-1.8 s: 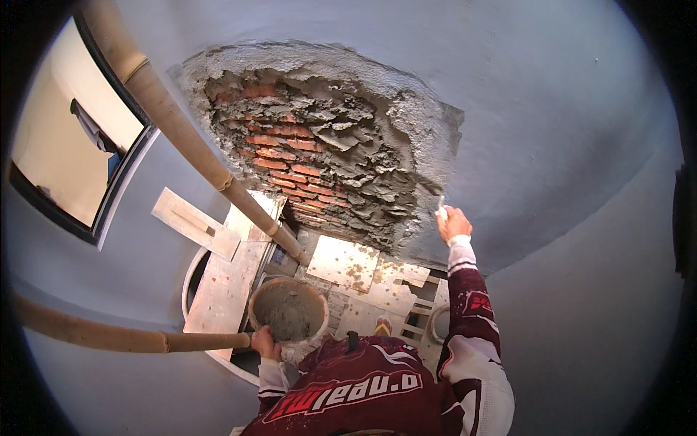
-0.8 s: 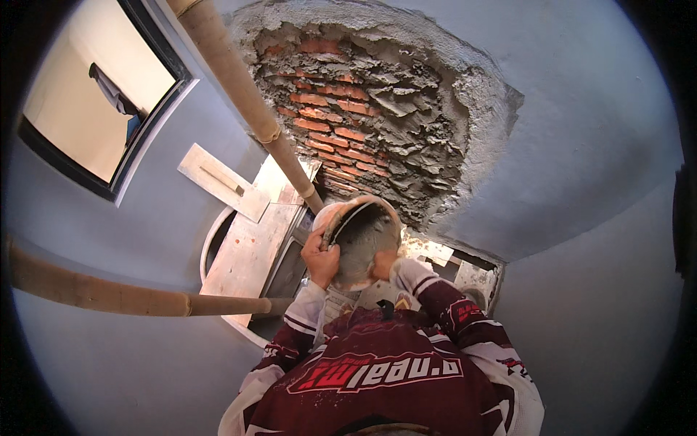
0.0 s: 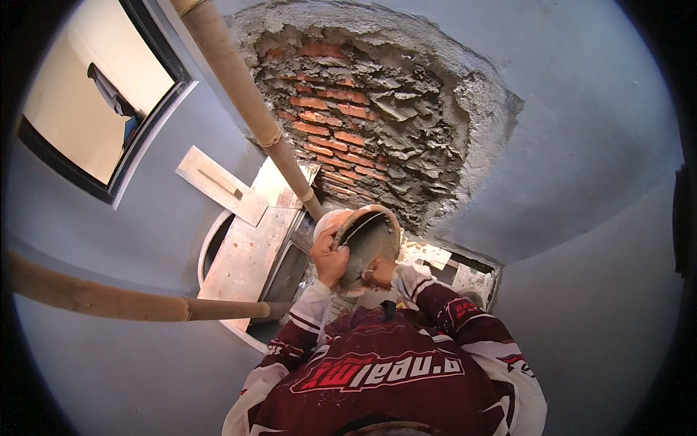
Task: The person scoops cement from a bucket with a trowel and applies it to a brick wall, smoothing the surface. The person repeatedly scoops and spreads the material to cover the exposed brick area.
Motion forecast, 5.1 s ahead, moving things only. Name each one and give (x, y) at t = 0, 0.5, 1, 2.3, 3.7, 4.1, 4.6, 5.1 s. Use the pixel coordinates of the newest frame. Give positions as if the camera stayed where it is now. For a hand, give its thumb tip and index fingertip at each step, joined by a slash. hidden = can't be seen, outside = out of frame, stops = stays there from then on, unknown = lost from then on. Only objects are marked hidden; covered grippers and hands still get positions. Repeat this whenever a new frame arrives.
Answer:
orange cement bucket: (358, 247) (348, 241) (353, 251) (362, 302) (350, 308) stops
metal trowel with white handle: (357, 278) (376, 231) (362, 261) (424, 246) (469, 210) (441, 223) (465, 208) (453, 227)
left hand: (341, 245)/(339, 236) (329, 244)/(324, 230) (329, 252)/(324, 238) (343, 316)/(339, 318) (328, 324)/(324, 325) (332, 326)/(327, 326) (333, 321)/(326, 323) (332, 319)/(325, 320)
right hand: (367, 276)/(371, 280) (392, 249)/(393, 247) (386, 273)/(386, 268) (436, 251)/(436, 254) (474, 228)/(480, 222) (447, 233)/(450, 228) (468, 222)/(473, 214) (462, 237)/(463, 234)

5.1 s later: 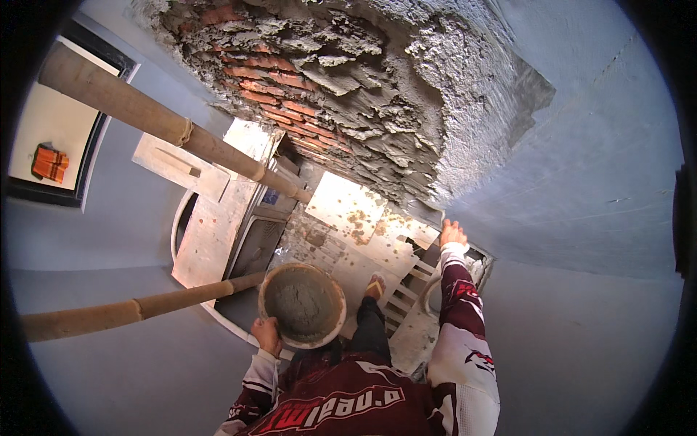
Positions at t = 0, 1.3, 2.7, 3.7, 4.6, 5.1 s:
orange cement bucket: (302, 305) (303, 266) (269, 265) (309, 261) (323, 279) (317, 301)
metal trowel with white handle: (436, 216) (315, 244) (274, 276) (331, 272) (336, 297) (415, 207)
left hand: (276, 318)/(269, 320) (274, 260)/(271, 243) (243, 268)/(239, 251) (279, 262)/(276, 247) (304, 298)/(301, 293) (301, 317)/(298, 308)
right hand: (445, 230)/(447, 226) (318, 264)/(324, 261) (290, 292)/(299, 291) (350, 293)/(359, 282) (362, 310)/(364, 303) (428, 223)/(434, 226)

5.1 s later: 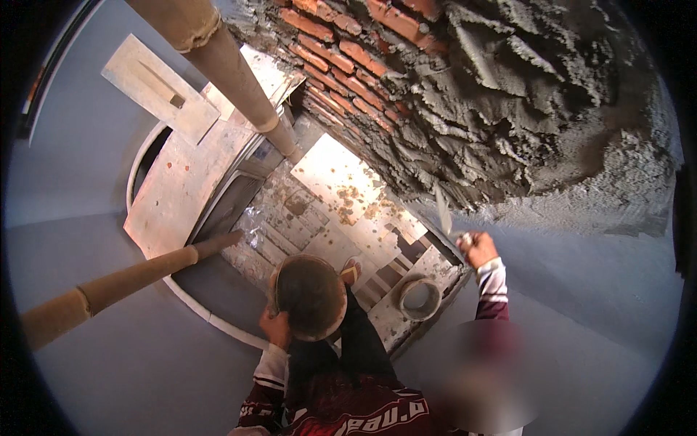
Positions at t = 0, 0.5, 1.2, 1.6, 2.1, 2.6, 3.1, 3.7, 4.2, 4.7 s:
orange cement bucket: (308, 296) (310, 298) (313, 304) (313, 303) (310, 302) (313, 304) (318, 308) (315, 309) (320, 297) (345, 259)
metal trowel with white handle: (445, 218) (433, 215) (450, 215) (437, 206) (423, 214) (434, 208) (451, 210) (440, 214) (487, 229) (369, 231)
left hand: (286, 313)/(283, 301) (284, 317)/(283, 307) (289, 318)/(285, 303) (290, 317)/(287, 303) (288, 317)/(285, 301) (291, 319)/(286, 304) (294, 321)/(290, 305) (290, 323)/(288, 309) (290, 307)/(287, 297) (300, 262)/(295, 242)
right hand: (457, 240)/(459, 243) (430, 233)/(437, 225) (446, 230)/(456, 225) (427, 230)/(437, 228) (412, 234)/(423, 230) (433, 226)/(438, 219) (445, 225)/(454, 223) (437, 230)/(445, 226) (478, 254)/(487, 247) (376, 263)/(382, 258)

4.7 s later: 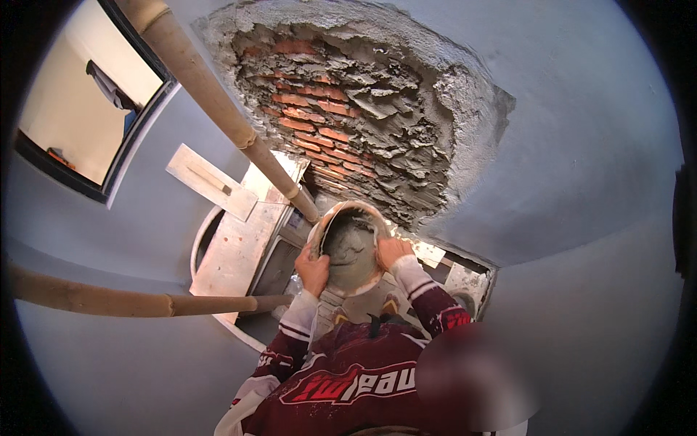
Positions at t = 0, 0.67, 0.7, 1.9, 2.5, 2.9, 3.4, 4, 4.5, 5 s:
orange cement bucket: (350, 247) (316, 243) (313, 243) (313, 252) (321, 257) (341, 258) (350, 297) (350, 312) (365, 314) (356, 325)
metal trowel with white handle: (364, 232) (314, 266) (312, 266) (315, 276) (323, 288) (357, 273) (368, 300) (429, 245) (422, 229) (444, 233)
left hand: (323, 255)/(317, 244) (295, 242)/(293, 225) (291, 243)/(288, 225) (290, 262)/(287, 250) (299, 266)/(299, 254) (311, 263)/(308, 249) (331, 311)/(329, 308) (331, 326)/(329, 321) (345, 327)/(344, 319) (337, 336)/(336, 327)
right hand: (375, 251)/(381, 249) (325, 277)/(332, 273) (326, 277)/(333, 271) (328, 284)/(334, 288) (339, 284)/(349, 290) (371, 285)/(380, 282) (388, 307)/(391, 306) (438, 253)/(444, 254) (423, 241)/(427, 238) (444, 244)/(448, 239)

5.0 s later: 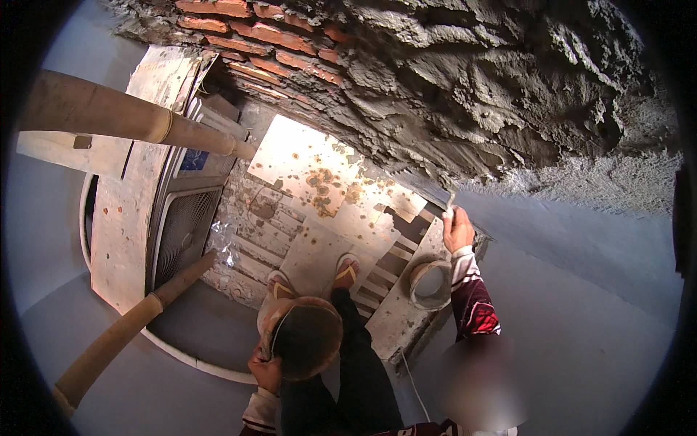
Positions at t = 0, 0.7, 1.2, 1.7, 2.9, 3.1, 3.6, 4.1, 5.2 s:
orange cement bucket: (302, 337) (302, 335) (302, 336) (294, 329) (258, 331) (201, 364) (185, 423) outside (176, 395)
metal trowel with white handle: (448, 196) (407, 188) (447, 194) (449, 186) (286, 260) (243, 309) (223, 356) (224, 366) (268, 331)
left hand: (276, 357)/(273, 342) (275, 356)/(271, 340) (276, 355)/(273, 341) (271, 349)/(267, 336) (198, 350)/(173, 315) (163, 373)/(136, 343) (168, 425)/(156, 420) (152, 434)/(144, 434) (168, 404)/(161, 400)
right hand: (446, 215)/(453, 208) (405, 201)/(414, 195) (442, 208)/(451, 201) (449, 218)/(459, 213) (296, 325)/(309, 296) (273, 356)/(278, 327) (244, 373)/(246, 350) (237, 378)/(249, 358) (291, 375)/(311, 352)

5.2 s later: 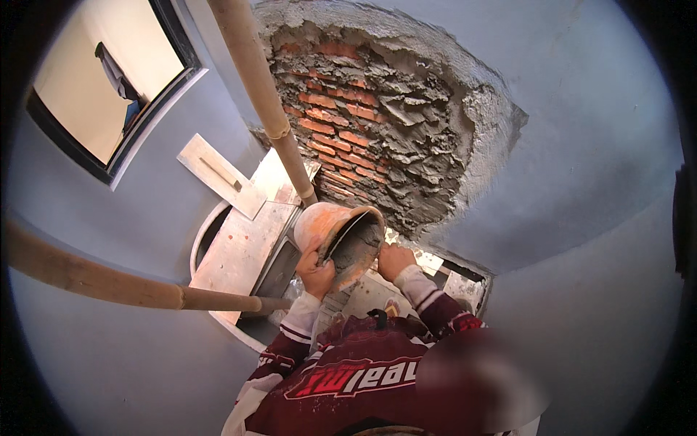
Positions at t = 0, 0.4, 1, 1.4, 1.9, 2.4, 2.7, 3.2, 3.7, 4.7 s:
orange cement bucket: (341, 243) (356, 254) (342, 298) (322, 308) (319, 315) (321, 291) (313, 295) (308, 309) (324, 278) (348, 252)
metal trowel with white handle: (371, 241) (355, 263) (410, 237) (434, 212) (438, 192) (455, 168) (467, 198) (425, 185) (461, 166) (389, 254)
left hand: (326, 260)/(323, 257) (327, 260)/(323, 247) (320, 313)/(316, 314) (307, 331)/(302, 333) (303, 340)/(302, 342) (302, 313)/(297, 315) (296, 318)/(290, 320) (290, 330)/(286, 330) (302, 303)/(298, 303) (324, 262)/(320, 258)
right hand: (377, 263)/(384, 260) (370, 276)/(380, 277) (416, 239)/(415, 243) (446, 220)/(452, 221) (448, 208)/(450, 204) (462, 192)/(467, 185) (468, 213)/(474, 204) (433, 206)/(437, 199) (465, 183)/(469, 177) (408, 258)/(411, 250)

